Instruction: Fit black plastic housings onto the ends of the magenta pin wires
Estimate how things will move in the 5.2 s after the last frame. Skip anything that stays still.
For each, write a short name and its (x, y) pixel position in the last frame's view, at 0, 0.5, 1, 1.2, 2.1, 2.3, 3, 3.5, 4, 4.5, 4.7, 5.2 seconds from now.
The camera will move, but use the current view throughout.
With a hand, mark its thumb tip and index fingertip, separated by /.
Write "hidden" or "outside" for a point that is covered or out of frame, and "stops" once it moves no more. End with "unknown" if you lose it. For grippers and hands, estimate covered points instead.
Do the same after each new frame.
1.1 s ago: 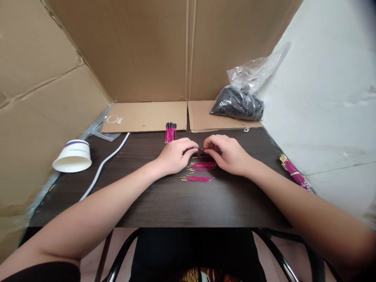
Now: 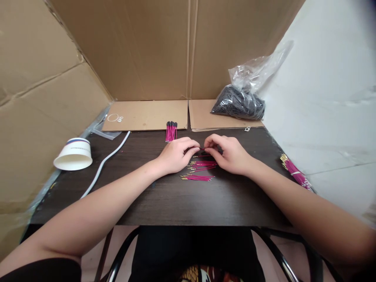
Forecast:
magenta pin wire: (203, 148) (203, 149) (206, 141) (203, 144) (210, 141) (207, 144) (205, 149) (206, 152) (206, 152) (206, 153) (205, 152) (207, 155)
left hand: (198, 148)/(200, 151) (200, 154)/(199, 142) (201, 155)/(199, 151) (203, 154)/(201, 147) (201, 150)/(200, 151) (200, 151)/(202, 151) (198, 154)/(200, 152) (199, 155)/(199, 154) (198, 154)/(197, 156) (195, 154)/(199, 149) (196, 154)/(199, 152) (197, 156)/(203, 152)
right hand: (208, 149)/(207, 150) (207, 148)/(208, 147) (206, 145)/(213, 136) (203, 150)/(210, 141) (215, 146)/(212, 144) (212, 146)/(209, 147) (210, 150)/(206, 149) (214, 151)/(215, 153) (214, 150)/(216, 154) (214, 150)/(217, 154) (214, 151)/(217, 155) (215, 154)/(216, 157)

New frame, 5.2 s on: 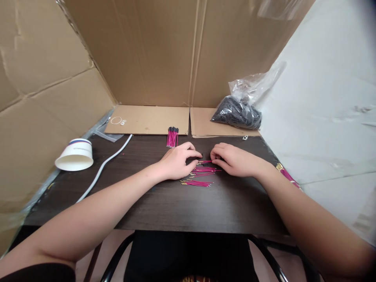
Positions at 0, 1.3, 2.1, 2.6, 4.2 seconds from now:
left hand: (197, 161)/(202, 158) (200, 162)/(199, 161) (202, 187)/(201, 166) (202, 178)/(198, 174) (201, 161)/(194, 169)
right hand: (215, 161)/(215, 163) (215, 160)/(213, 163) (209, 176)/(213, 170) (209, 184)/(216, 177) (244, 90)/(246, 72)

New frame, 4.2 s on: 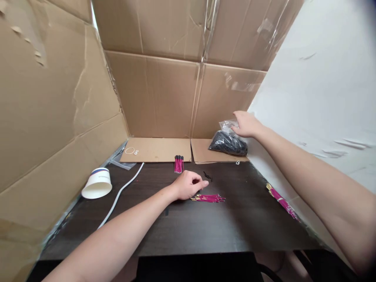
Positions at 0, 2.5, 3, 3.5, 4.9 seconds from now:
handful of black housings: hidden hidden (232, 123) (245, 116) (206, 173)
right hand: (232, 128)/(232, 116) (223, 141)/(221, 138) (225, 123)/(232, 124) (237, 118)/(245, 121) (203, 174)/(206, 173)

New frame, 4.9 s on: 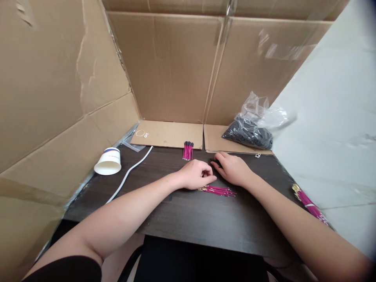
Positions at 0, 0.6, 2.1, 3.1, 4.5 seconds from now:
left hand: (215, 180)/(209, 182) (216, 180)/(208, 182) (215, 180)/(209, 182) (215, 180)/(209, 182) (208, 168)/(205, 171)

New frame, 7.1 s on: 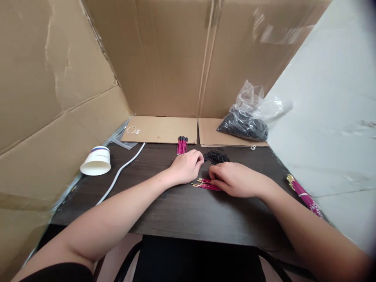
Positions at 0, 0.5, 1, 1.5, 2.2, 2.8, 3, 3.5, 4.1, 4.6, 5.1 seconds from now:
magenta pin wire: hidden (210, 165) (211, 151) (211, 153) (209, 155) (209, 157) (212, 157) (213, 165) (214, 170) hidden hidden
left hand: (201, 161)/(201, 163) (202, 156)/(205, 154) (203, 151)/(204, 152) (203, 152)/(205, 153) (206, 155)/(207, 155) (205, 156)/(207, 156) (204, 157)/(206, 155) (204, 160)/(206, 159) (206, 162)/(208, 161) stops
right hand: (213, 182)/(218, 183) (215, 168)/(217, 172) (220, 150)/(220, 153) (218, 152)/(219, 155) (213, 154)/(215, 158) (213, 157)/(213, 160) (217, 157)/(218, 160) (217, 166)/(217, 168) (219, 173)/(220, 175) (221, 162)/(220, 161) (218, 176)/(217, 178)

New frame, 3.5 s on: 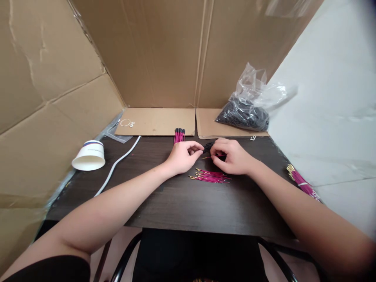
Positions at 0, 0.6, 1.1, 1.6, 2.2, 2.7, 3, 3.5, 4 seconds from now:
magenta pin wire: (210, 157) (212, 163) hidden hidden (212, 166) (223, 137) (219, 138) (217, 139) hidden
right hand: (215, 158)/(215, 160) (217, 165)/(218, 167) (219, 154)/(218, 153) (216, 168)/(214, 170) (218, 163)/(219, 167) (227, 138)/(226, 140) (222, 139)/(222, 141) stops

